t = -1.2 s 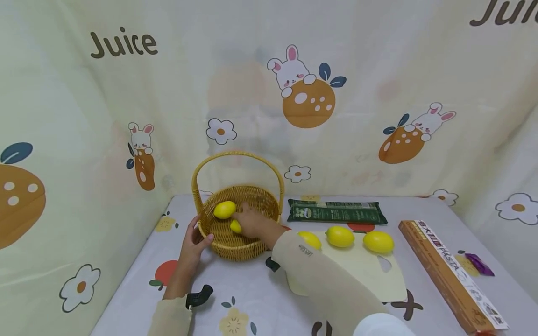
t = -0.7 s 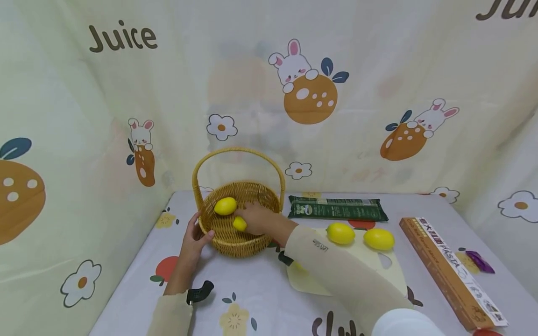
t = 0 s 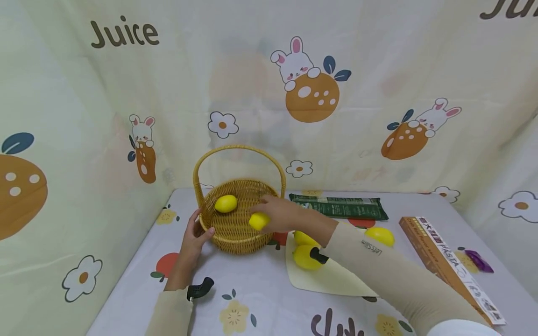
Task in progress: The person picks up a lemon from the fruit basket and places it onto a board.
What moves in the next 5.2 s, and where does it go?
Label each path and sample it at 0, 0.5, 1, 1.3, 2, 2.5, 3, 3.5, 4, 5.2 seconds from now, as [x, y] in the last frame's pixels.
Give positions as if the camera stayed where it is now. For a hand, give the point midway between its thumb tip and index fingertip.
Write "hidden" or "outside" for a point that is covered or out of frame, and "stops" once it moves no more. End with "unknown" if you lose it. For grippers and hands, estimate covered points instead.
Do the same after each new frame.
yellow lemon: [259, 221] [289, 225] [324, 238] [340, 250] [347, 263] [348, 262] [357, 260] stops
yellow lemon: [307, 258] [307, 258] [307, 258] [307, 258] [307, 258] [307, 258] [307, 258] [303, 265] [302, 266] [301, 269]
right hand: [264, 221] [293, 223] [326, 236] [340, 247] [347, 260] [346, 260] [328, 256] [316, 262] [316, 262] [260, 212]

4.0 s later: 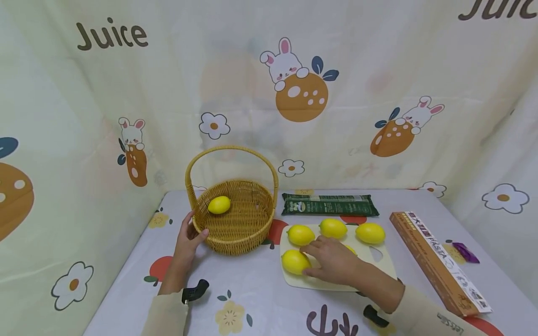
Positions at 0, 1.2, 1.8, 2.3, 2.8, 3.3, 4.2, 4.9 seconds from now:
yellow lemon: [219, 205] [219, 205] [219, 206] [215, 208] [215, 215] [222, 225] [243, 216] [282, 219]
right hand: [309, 260] [254, 212] [232, 210] [227, 211] [226, 216] [233, 223] [253, 217] [288, 220]

